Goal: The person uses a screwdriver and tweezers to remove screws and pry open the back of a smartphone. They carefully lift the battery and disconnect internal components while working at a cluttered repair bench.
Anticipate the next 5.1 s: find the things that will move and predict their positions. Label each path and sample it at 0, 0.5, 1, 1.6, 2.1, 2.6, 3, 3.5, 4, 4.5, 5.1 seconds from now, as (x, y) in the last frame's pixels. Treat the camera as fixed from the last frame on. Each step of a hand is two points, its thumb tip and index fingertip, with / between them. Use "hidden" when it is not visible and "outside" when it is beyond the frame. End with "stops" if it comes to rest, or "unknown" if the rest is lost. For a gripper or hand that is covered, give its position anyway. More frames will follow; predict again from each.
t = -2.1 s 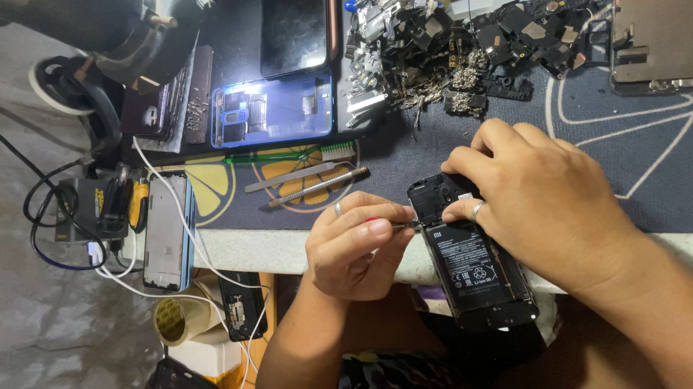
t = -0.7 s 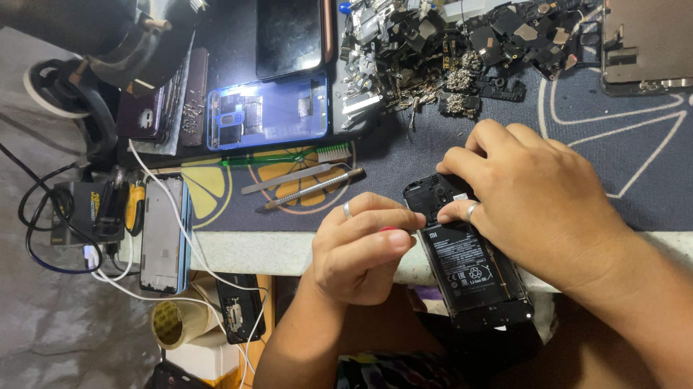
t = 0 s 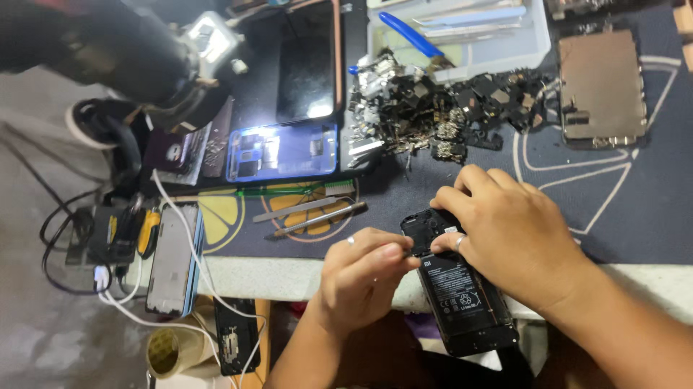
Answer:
opened black smartphone with exposed battery: (458, 283) (471, 285) (471, 282) (473, 280) (473, 279) (470, 278) (471, 278) (470, 280) (466, 283) (468, 283) (475, 288)
silver screwdriver with red cap: (405, 254) (418, 240) (420, 242) (421, 244) (414, 241) (409, 240) (418, 242) (406, 239) (384, 243) (368, 234) (364, 238)
left hand: (416, 259)/(396, 245) (421, 255)/(407, 239) (429, 241)/(406, 226) (428, 242)/(409, 226) (424, 239)/(402, 225) (422, 239)/(389, 226) (419, 245)/(400, 233) (416, 244)/(385, 227) (401, 244)/(347, 236) (390, 240)/(317, 226) (385, 242)/(313, 232)
right hand: (433, 249)/(436, 203) (439, 250)/(424, 214) (436, 253)/(428, 229) (436, 251)/(430, 227) (437, 252)/(431, 226) (436, 251)/(430, 226) (436, 252)/(428, 225) (436, 254)/(428, 227) (436, 255)/(423, 225) (435, 248)/(427, 231) (442, 242)/(437, 235)

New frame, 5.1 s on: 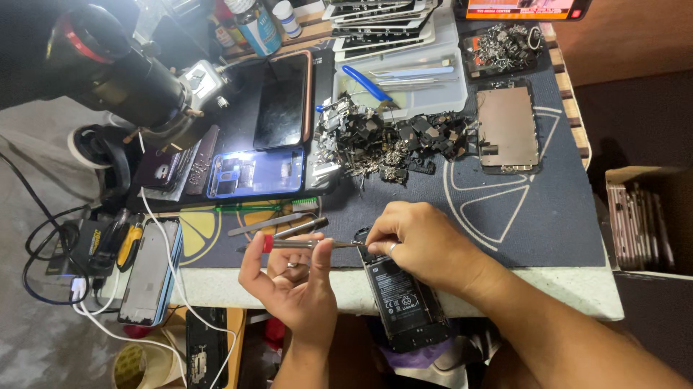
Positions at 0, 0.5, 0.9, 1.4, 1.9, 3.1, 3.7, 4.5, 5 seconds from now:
opened black smartphone with exposed battery: (400, 289) (399, 289) (398, 290) (385, 263) (387, 249) (377, 248) (386, 253) (392, 267) (389, 267)
silver screwdriver with red cap: (307, 244) (322, 242) (292, 238) (268, 233) (279, 238) (285, 236) (314, 218) (361, 301) (375, 293)
left hand: (326, 248)/(263, 237) (338, 246)/(280, 232) (305, 238)/(247, 230) (277, 233)/(214, 228) (289, 241)/(232, 232) (293, 241)/(242, 225) (303, 235)/(304, 229) (349, 266)/(336, 265) (350, 267)/(341, 267)
right hand: (373, 249)/(370, 245) (366, 246)/(362, 242) (368, 279)/(394, 233) (382, 285)/(360, 243) (382, 277)/(381, 212) (378, 227)/(357, 218) (386, 224)/(368, 219) (386, 245)/(371, 222) (391, 236)/(363, 223)

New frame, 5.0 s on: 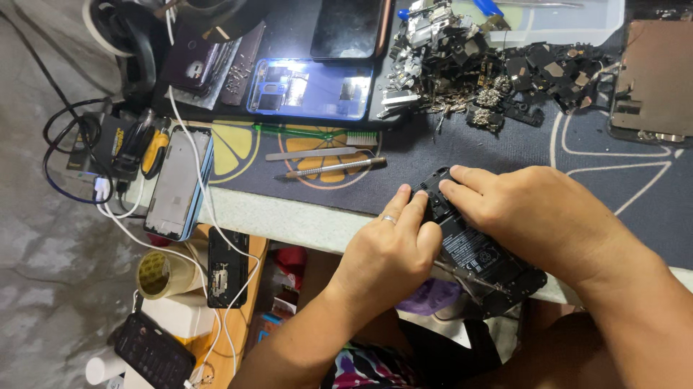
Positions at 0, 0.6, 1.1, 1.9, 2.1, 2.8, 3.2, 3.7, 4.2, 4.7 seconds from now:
opened black smartphone with exposed battery: (474, 242) (474, 241) (463, 231) (461, 219) (457, 215) (458, 217) (467, 214) (465, 222) (467, 224) (460, 217)
silver screwdriver with red cap: (457, 272) (438, 237) (343, 195) (221, 227) (228, 227) (318, 225) (396, 283) (406, 290) (400, 288) (402, 284)
black plastic motherboard cover: (437, 194) (417, 178) (384, 156) (248, 173) (248, 183) (324, 205) stops
left hand: (426, 234)/(416, 233) (402, 205)/(394, 216) (362, 178)/(350, 199) (228, 190)/(219, 217) (222, 195)/(215, 224) (298, 189)/(286, 202) (406, 230)/(379, 241) (416, 233)/(387, 244) (412, 231)/(393, 239) (411, 228)/(389, 238)
right hand: (486, 206)/(450, 182) (469, 231)/(492, 182) (460, 276)/(486, 187) (473, 253)/(447, 182) (473, 253)/(442, 187) (475, 257)/(447, 201) (479, 255)/(482, 177) (483, 264)/(444, 181) (479, 262)/(465, 195) (479, 249)/(500, 197)

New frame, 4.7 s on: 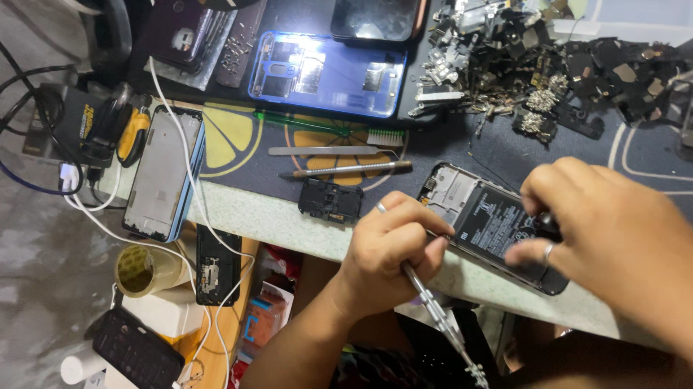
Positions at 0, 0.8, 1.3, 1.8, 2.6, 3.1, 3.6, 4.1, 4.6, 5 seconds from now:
opened black smartphone with exposed battery: (494, 227) (516, 235) (518, 239) (512, 236) (501, 232) (501, 230) (501, 230) (501, 224) stops
silver screwdriver with red cap: (433, 306) (453, 306) (448, 306) (449, 293) (266, 220) (370, 225) (352, 202) (342, 231) (348, 223) (352, 224)
black plastic motherboard cover: (330, 201) (330, 201) (330, 201) (330, 201) (330, 201) (330, 201) (330, 201) (330, 201) (330, 201) (322, 175)
metal craft knife: (350, 170) (350, 170) (350, 170) (350, 170) (350, 170) (350, 170) (347, 152) (345, 169) stops
left hand: (442, 240)/(418, 252) (460, 230)/(414, 248) (456, 226)/(412, 247) (447, 217)/(408, 240) (306, 214)/(251, 217) (380, 228)/(346, 214) (350, 201)/(327, 186) (348, 227)/(318, 212) (327, 204)/(312, 188) (297, 195)/(305, 168)
right hand: (506, 258)/(535, 202) (594, 210)/(577, 174) (596, 204)/(576, 182) (566, 210)/(561, 179) (507, 219)/(507, 176) (520, 209)/(512, 176) (520, 209)/(512, 179) (531, 207)/(522, 180) (525, 211)/(520, 182) (525, 209)/(519, 181)

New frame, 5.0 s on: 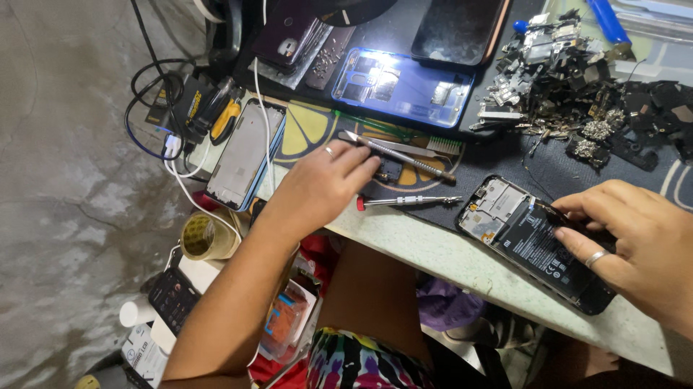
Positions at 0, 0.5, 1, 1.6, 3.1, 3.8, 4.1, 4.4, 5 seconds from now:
silver screwdriver with red cap: (407, 201) (407, 201) (407, 201) (403, 183) (410, 179) stops
black plastic motherboard cover: (383, 170) (387, 124) (391, 80) stops
metal tweezers: (398, 147) (398, 147) (398, 147) (398, 147) (423, 153) (469, 247) (453, 234) (456, 241) (456, 241)
left hand: (359, 182)/(372, 159) (358, 120)/(366, 105) (407, 222)/(407, 193) (388, 185)/(394, 170) (397, 160)/(416, 144) (466, 250)/(476, 234) (450, 246)/(464, 231) (439, 252)/(462, 234) (444, 264)/(464, 239)
right hand: (562, 234)/(560, 208) (564, 235)/(562, 210) (559, 235)/(560, 209) (561, 236)/(559, 210) (566, 246)/(584, 226) (554, 264)/(576, 228) (554, 272)/(576, 235) (557, 272)/(573, 233) (554, 274)/(570, 227)

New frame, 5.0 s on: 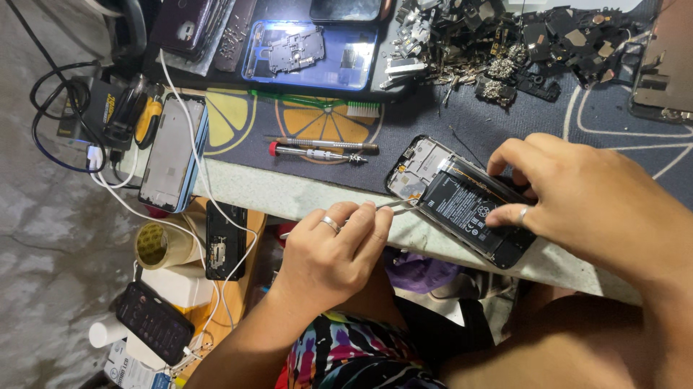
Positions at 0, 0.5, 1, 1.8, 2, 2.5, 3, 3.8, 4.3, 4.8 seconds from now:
metal tweezers: (384, 209) (387, 214) (389, 213) (374, 215) (385, 206) (389, 211) (389, 208) (389, 209) (374, 219) (361, 210)
left hand: (372, 234)/(385, 205) (372, 240)/(383, 210) (369, 234)/(381, 211) (369, 227)/(380, 205) (363, 219)/(381, 204) (369, 235)/(381, 207) (377, 238)/(386, 208) (367, 229)/(383, 206) (368, 228)/(365, 213) (369, 219)/(361, 206)
right hand: (486, 222)/(498, 170) (483, 252)/(492, 166) (483, 259)/(492, 166) (481, 258)/(494, 177) (481, 256)/(494, 174) (482, 255)/(491, 171) (481, 255)/(490, 173) (481, 254)/(490, 173) (439, 237)/(447, 134) (458, 172)/(474, 160)

